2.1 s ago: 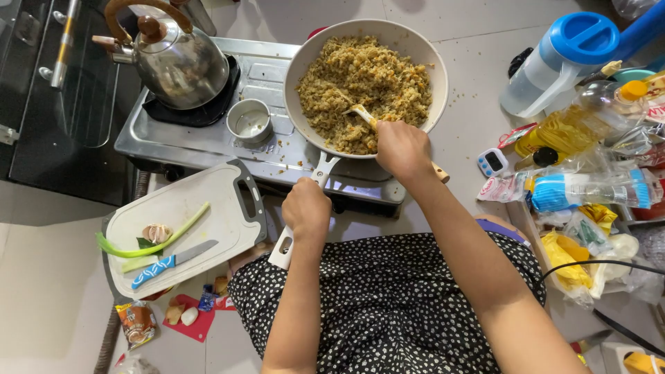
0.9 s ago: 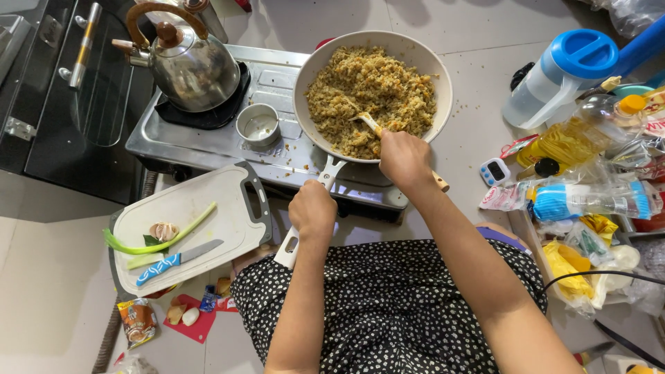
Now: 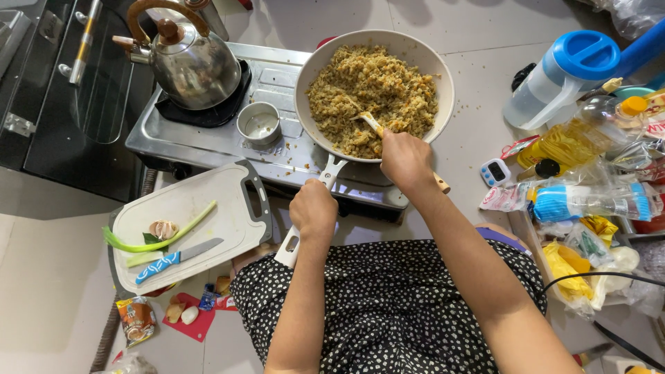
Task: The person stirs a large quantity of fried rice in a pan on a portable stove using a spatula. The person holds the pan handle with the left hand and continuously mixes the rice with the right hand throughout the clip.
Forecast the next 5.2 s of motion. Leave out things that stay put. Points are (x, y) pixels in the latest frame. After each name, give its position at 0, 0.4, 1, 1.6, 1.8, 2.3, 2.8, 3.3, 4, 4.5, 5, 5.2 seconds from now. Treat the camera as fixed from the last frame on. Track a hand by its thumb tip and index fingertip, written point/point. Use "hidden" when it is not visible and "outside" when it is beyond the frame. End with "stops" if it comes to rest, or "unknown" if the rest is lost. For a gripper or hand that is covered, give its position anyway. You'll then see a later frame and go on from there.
white spatula with wooden handle: (380, 132) (380, 132) (380, 132) (380, 133) (380, 133) (381, 133) (423, 118) (387, 93) (401, 141) (391, 137) stops
right hand: (384, 162)/(390, 145) (385, 165)/(389, 141) (388, 166)/(389, 139) (391, 163)/(388, 137) (392, 161)/(388, 137) (393, 161)/(388, 137) (449, 141)/(430, 125) (410, 119)/(390, 97) (422, 176)/(406, 142) (405, 167)/(397, 139) stops

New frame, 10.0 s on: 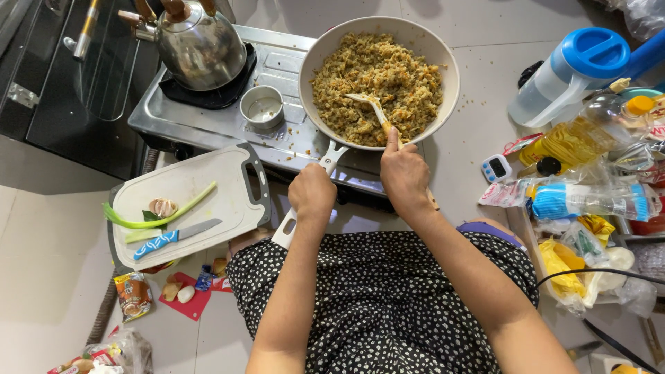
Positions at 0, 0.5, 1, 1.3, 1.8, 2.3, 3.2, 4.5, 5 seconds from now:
white spatula with wooden handle: (388, 129) (388, 128) (433, 110) (461, 91) (458, 63) (430, 83) (453, 61) (411, 133) (421, 100)
white frying pan of fried rice: (379, 85) (379, 85) (377, 89) (376, 89) (386, 100) (383, 105) (385, 109) (377, 107) (376, 103)
left hand: (318, 182)/(317, 183) (319, 182)/(317, 184) (319, 183)/(318, 184) (320, 184)/(318, 185) (325, 208)/(323, 204) (323, 210)/(319, 205) (327, 212)/(324, 209) (321, 204)/(319, 203) (320, 201)/(319, 198)
right hand: (400, 160)/(395, 131) (400, 160)/(395, 132) (439, 138)/(439, 116) (469, 114)/(474, 112) (465, 68)/(477, 78) (440, 85)/(461, 96) (459, 62)/(473, 79) (433, 160)/(418, 141) (450, 117)/(427, 102)

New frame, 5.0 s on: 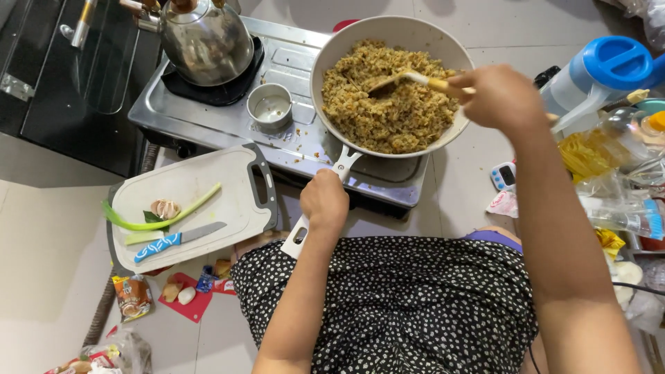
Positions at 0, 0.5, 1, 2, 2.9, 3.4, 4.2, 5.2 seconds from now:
white spatula with wooden handle: (441, 86) (413, 89) (465, 91) (439, 104) (391, 75) (457, 107) (400, 111) (439, 123)
right hand: (471, 104)/(446, 88) (429, 112)/(416, 97) (500, 99)/(481, 85) (461, 120)/(454, 103) (403, 95)/(404, 102) (477, 127)/(474, 111) (412, 127)/(404, 123) (468, 142)/(453, 128)

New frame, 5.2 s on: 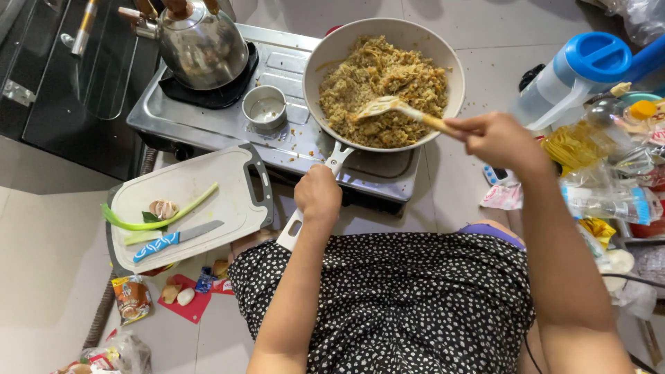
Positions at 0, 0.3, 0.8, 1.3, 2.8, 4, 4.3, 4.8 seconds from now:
white spatula with wooden handle: (433, 123) (480, 113) (476, 101) (403, 122) (362, 102) (400, 54) (383, 103) (465, 64)
right hand: (462, 141)/(447, 127) (513, 136)/(492, 122) (496, 113)/(484, 97) (423, 115)/(401, 121) (363, 114)/(378, 119) (406, 80)/(405, 77) (407, 121)/(398, 121) (486, 87)/(473, 67)

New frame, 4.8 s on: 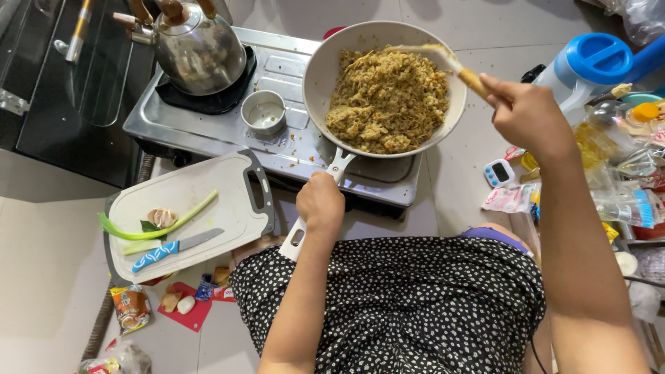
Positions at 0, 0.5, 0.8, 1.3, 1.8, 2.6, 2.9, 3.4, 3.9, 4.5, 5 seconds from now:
white spatula with wooden handle: (471, 80) (418, 118) (428, 116) (409, 108) (407, 108) (401, 108) (400, 108) (399, 108) (399, 108) (452, 79) (432, 64)
left hand: (325, 190)/(322, 190) (329, 191)/(323, 190) (328, 186)/(323, 187) (331, 190)/(324, 189) (326, 192)/(323, 189) (326, 190)/(323, 189) (326, 190)/(323, 189) (326, 191)/(322, 189) (326, 191)/(322, 189) (326, 191)/(322, 188) (329, 206)/(326, 202)
right hand: (492, 104)/(479, 83) (435, 146)/(419, 124) (459, 148)/(434, 128) (422, 127)/(413, 120) (420, 129)/(414, 129) (412, 126)/(410, 127) (405, 120)/(409, 128) (403, 119)/(408, 123) (404, 123)/(407, 122) (471, 100)/(461, 82) (446, 69)/(459, 84)

